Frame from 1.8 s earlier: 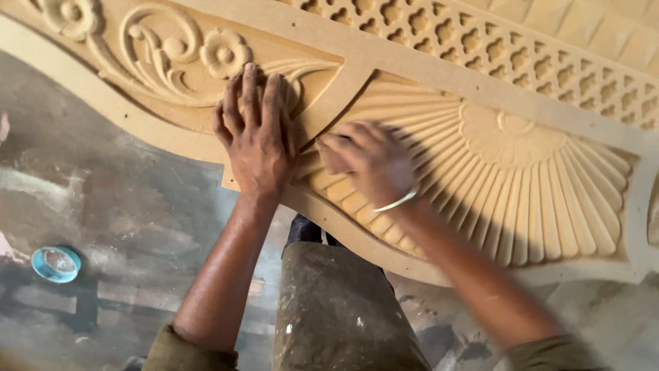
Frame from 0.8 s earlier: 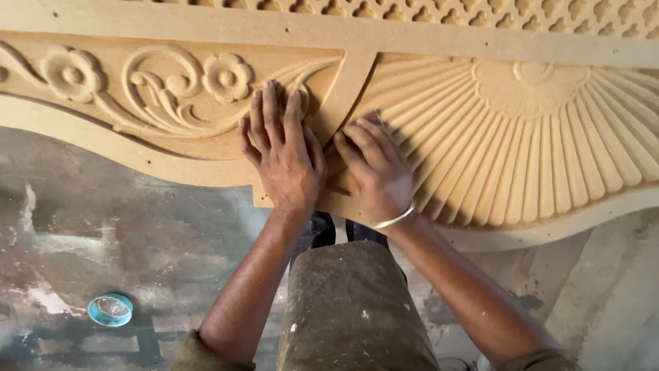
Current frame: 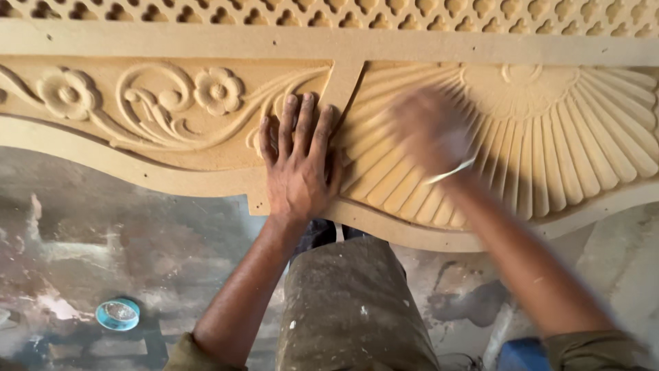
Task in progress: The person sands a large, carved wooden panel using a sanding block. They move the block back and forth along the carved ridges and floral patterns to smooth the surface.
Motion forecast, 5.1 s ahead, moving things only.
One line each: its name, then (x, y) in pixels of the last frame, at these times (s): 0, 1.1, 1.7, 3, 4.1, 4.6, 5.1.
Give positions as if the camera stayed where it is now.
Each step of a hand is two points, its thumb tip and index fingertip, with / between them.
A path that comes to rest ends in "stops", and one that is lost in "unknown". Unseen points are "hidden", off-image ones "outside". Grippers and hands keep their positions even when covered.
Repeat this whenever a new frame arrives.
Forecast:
folded red-brown sandpaper with green backing: hidden (450, 91) (453, 93) (392, 124) (433, 116) (401, 120) (431, 112)
left hand: (340, 154)/(326, 106) (349, 153)/(335, 102) (352, 151)/(334, 99) (383, 174)/(359, 120) (400, 108)/(415, 77) (430, 101)/(405, 67) (413, 120)/(416, 102)
right hand: (398, 116)/(398, 130) (425, 86)/(422, 91) (424, 101)/(419, 88) (382, 148)/(376, 125) (529, 43)/(484, 55) (531, 37)/(487, 49) (536, 26)/(492, 40)

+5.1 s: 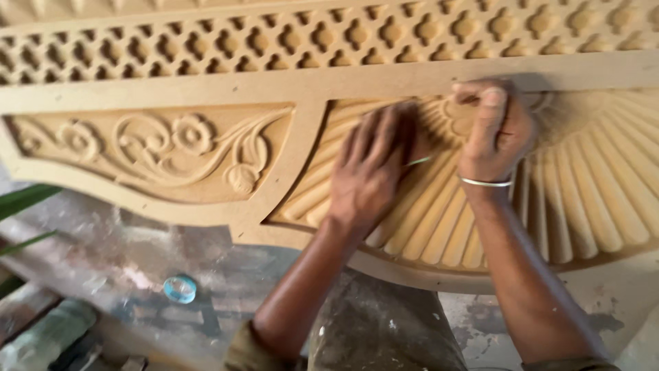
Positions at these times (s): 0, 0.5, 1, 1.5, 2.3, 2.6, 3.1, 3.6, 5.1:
folded red-brown sandpaper with green backing: (416, 153) (399, 159) (410, 166) (389, 159) (396, 145) (400, 158) (391, 167) (386, 187) (388, 150)
left hand: (397, 161)/(402, 142) (398, 161)/(378, 109) (423, 175)/(402, 118) (412, 171)/(380, 111) (362, 167)/(357, 150) (373, 175)/(383, 153) (374, 201)/(384, 162) (362, 187)/(372, 179) (359, 168)/(353, 146)
right hand: (495, 94)/(465, 94) (499, 91)/(470, 98) (513, 89)/(477, 92) (521, 84)/(483, 87) (386, 147)/(397, 124) (377, 188)/(402, 129) (371, 214)/(405, 99) (376, 199)/(399, 131) (379, 150)/(379, 139)

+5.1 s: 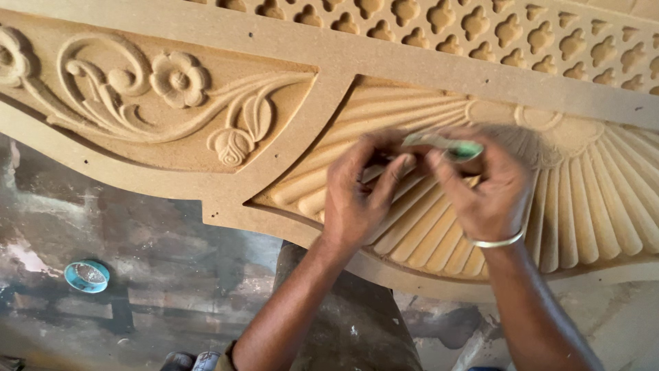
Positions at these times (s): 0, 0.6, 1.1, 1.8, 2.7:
folded red-brown sandpaper with green backing: (443, 148) (433, 111) (412, 118) (395, 106) (433, 103)
left hand: (403, 162)/(400, 136) (355, 116)/(345, 77) (350, 123)/(345, 75) (358, 118)/(355, 71) (361, 123)/(359, 78)
right hand: (431, 146)/(435, 134) (429, 104)/(429, 101) (416, 89)/(422, 88) (405, 91)/(400, 89) (422, 80)/(423, 91)

